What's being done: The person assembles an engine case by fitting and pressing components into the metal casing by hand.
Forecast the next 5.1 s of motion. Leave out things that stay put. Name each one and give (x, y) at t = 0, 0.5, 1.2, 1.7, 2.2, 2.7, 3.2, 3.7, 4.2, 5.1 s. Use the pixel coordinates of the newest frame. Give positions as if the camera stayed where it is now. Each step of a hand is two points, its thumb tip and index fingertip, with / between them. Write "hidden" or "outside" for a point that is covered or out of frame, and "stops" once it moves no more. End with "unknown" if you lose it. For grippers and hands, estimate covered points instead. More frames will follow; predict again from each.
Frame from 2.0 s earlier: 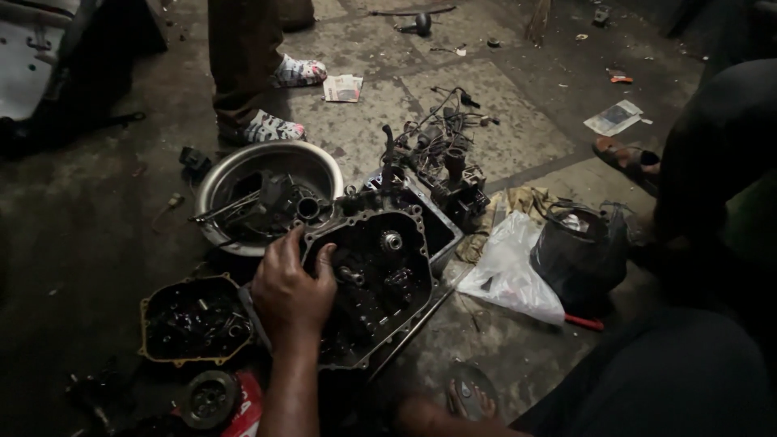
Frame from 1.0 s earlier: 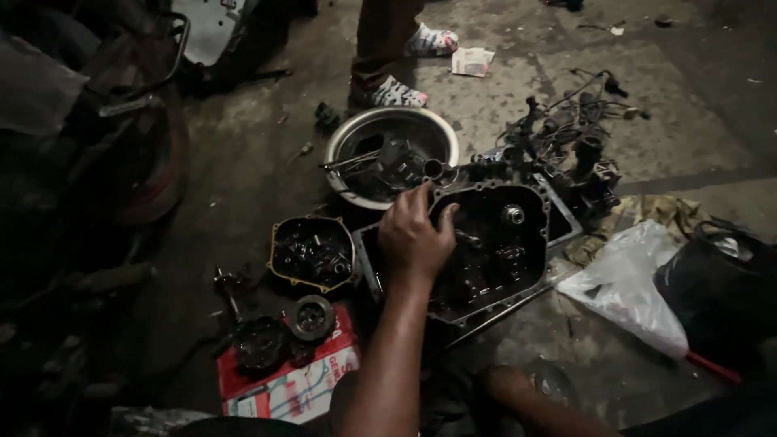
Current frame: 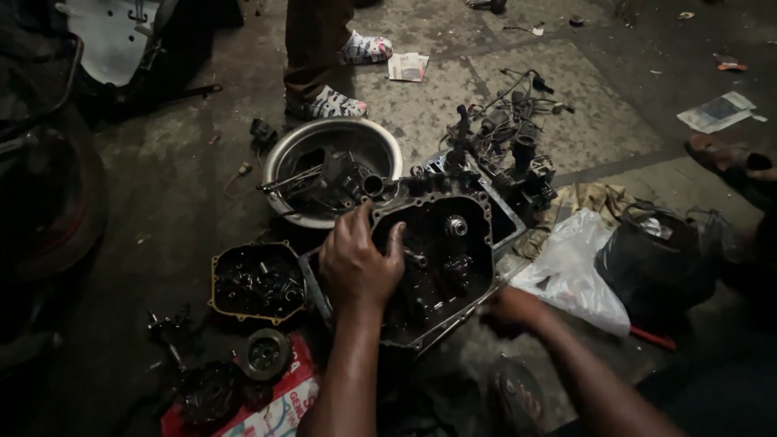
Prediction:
small metal nut: hidden (490, 276) (492, 296) (451, 220) hidden hidden hidden hidden hidden hidden
left hand: (397, 225)/(362, 205) (389, 222)/(361, 204) (390, 220)/(362, 204) (388, 223)/(363, 204) (390, 220)/(367, 200) (384, 220)/(360, 201) (380, 220)/(359, 205) (381, 220)/(359, 201) stops
right hand: (481, 315)/(488, 322) (509, 276)/(477, 256) (509, 296)/(489, 270) (459, 226)/(457, 207) (432, 222)/(431, 207) (422, 217)/(428, 204) (416, 211)/(429, 205) (416, 208)/(427, 201) (421, 213)/(434, 209) (418, 217)/(433, 218)

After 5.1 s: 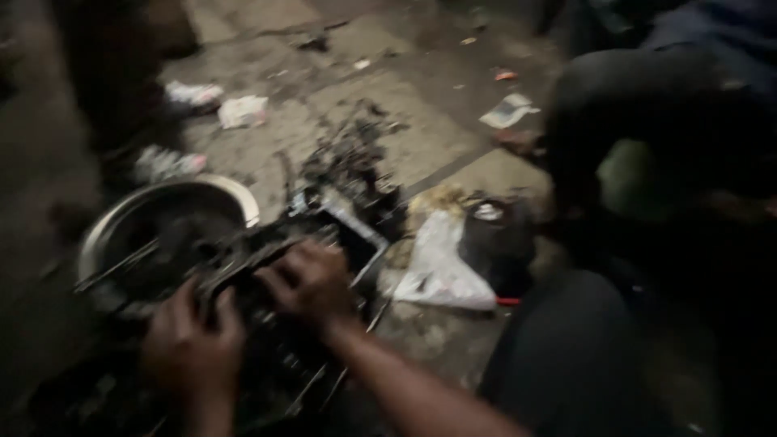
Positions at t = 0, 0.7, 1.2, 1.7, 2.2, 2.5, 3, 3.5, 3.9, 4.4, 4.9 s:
left hand: (223, 290)/(193, 282) (225, 288)/(187, 275) (223, 293)/(185, 275) (225, 290)/(188, 273) (223, 290)/(190, 274) (224, 291)/(189, 273) (223, 291)/(189, 274) (224, 292)/(190, 275) (222, 294)/(190, 274) (222, 293)/(189, 272) (205, 314)/(187, 270)
right hand: (258, 273)/(277, 270) (266, 268)/(280, 259) (265, 269)/(285, 270) (289, 280)/(283, 265) (290, 281)/(288, 263) (290, 284)/(288, 271) (292, 282)/(289, 263) (282, 274)/(280, 256) (271, 268)/(282, 259) (271, 267)/(281, 258) (271, 264)/(274, 253)

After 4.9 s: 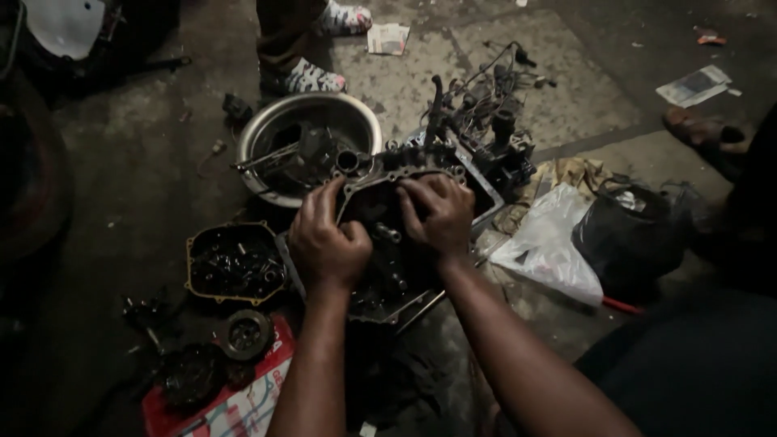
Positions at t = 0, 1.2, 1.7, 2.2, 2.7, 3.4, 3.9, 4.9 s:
left hand: (342, 221)/(335, 179) (369, 214)/(329, 179) (379, 223)/(339, 185) (386, 216)/(346, 180) (384, 218)/(345, 181) (365, 208)/(339, 181) stops
right hand: (401, 193)/(406, 183) outside (413, 185)/(392, 141) (421, 211)/(407, 145) (416, 225)/(409, 139) stops

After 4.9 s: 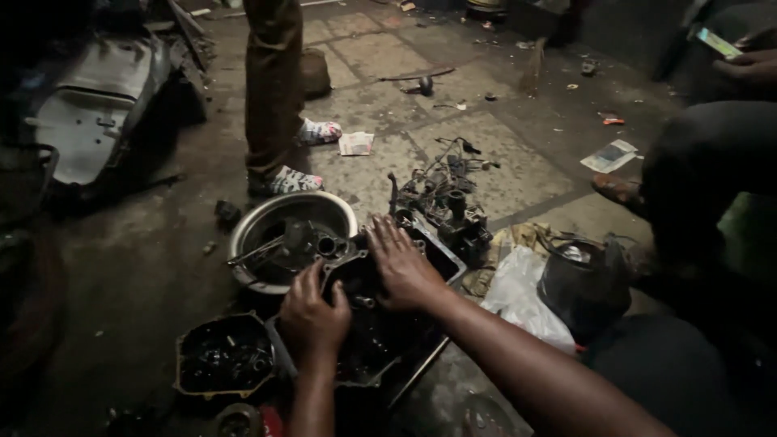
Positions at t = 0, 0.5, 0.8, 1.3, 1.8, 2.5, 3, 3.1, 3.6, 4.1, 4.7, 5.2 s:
black metal engine case: (376, 312) (365, 322) (364, 320) (364, 323) (369, 321) (369, 313) (369, 317) (368, 318) (366, 314) (363, 314) (366, 308) (362, 318)
left hand: (336, 285)/(316, 262) (338, 287)/(313, 265) (344, 292)/(311, 269) (332, 293)/(313, 266) (340, 293)/(315, 270) (329, 289)/(310, 269) (333, 293)/(313, 272) (332, 293)/(312, 273) (331, 290)/(314, 270) (329, 298)/(309, 277) (333, 291)/(314, 272) (332, 286)/(313, 265)
right hand: (382, 295)/(372, 223) (377, 264)/(365, 224) (382, 256)/(364, 225) (382, 260)/(368, 225) (364, 292)/(370, 232) (425, 144)/(412, 139) (360, 138)/(363, 125) (354, 173)/(342, 158) (354, 258)/(354, 216) (354, 261)/(355, 222) stops

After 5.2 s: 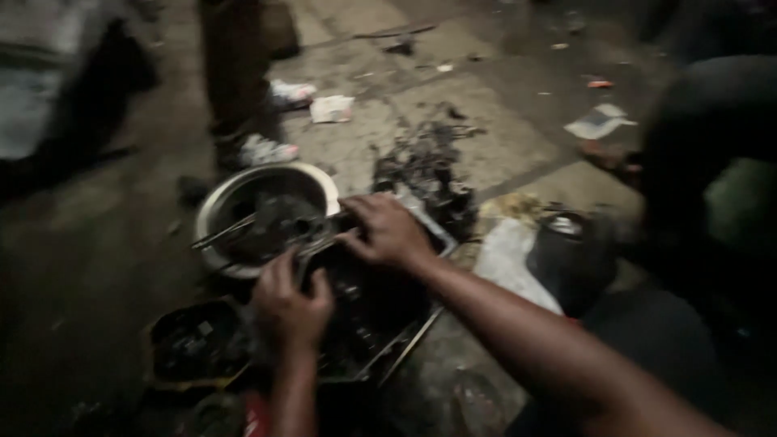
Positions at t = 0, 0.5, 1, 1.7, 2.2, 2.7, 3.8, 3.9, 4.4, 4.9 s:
black metal engine case: (350, 306) (362, 302) (364, 303) (372, 301) (363, 302) (361, 301) (356, 303) (347, 306) (353, 308) (356, 303)
left hand: (315, 270)/(292, 248) (322, 272)/(297, 248) (321, 273)/(297, 250) (321, 275)/(298, 252) (319, 274)/(294, 249) (318, 274)/(294, 251) (303, 283)/(287, 252) (294, 286)/(281, 252) (316, 274)/(285, 253) (321, 273)/(290, 252)
right hand: (338, 239)/(342, 199) (367, 216)/(351, 195) (364, 259)/(369, 245) (361, 258)/(370, 246) (366, 261)/(366, 243) (373, 258)/(369, 250) (400, 381)/(393, 386) outside outside (379, 311)/(367, 301)

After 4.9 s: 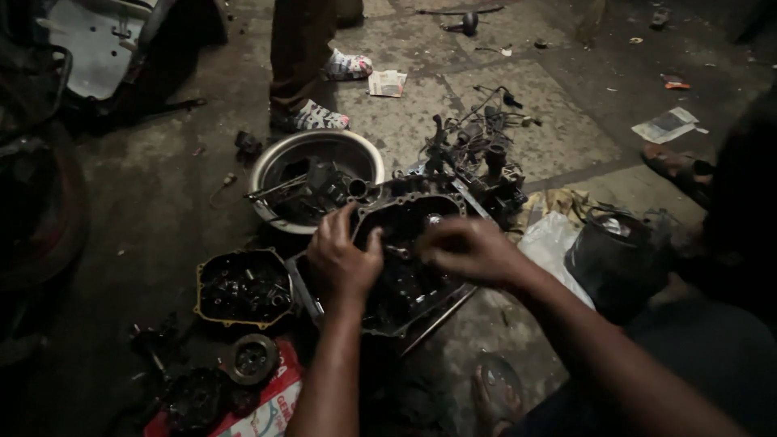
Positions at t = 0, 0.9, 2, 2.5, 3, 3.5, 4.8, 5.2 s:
right hand: (432, 270)/(421, 259) (407, 212)/(416, 204) (407, 215)/(417, 207) (408, 219)/(409, 208) (408, 214)/(412, 206) (431, 224)/(414, 204) (431, 208)/(416, 197) (431, 213)/(418, 199)

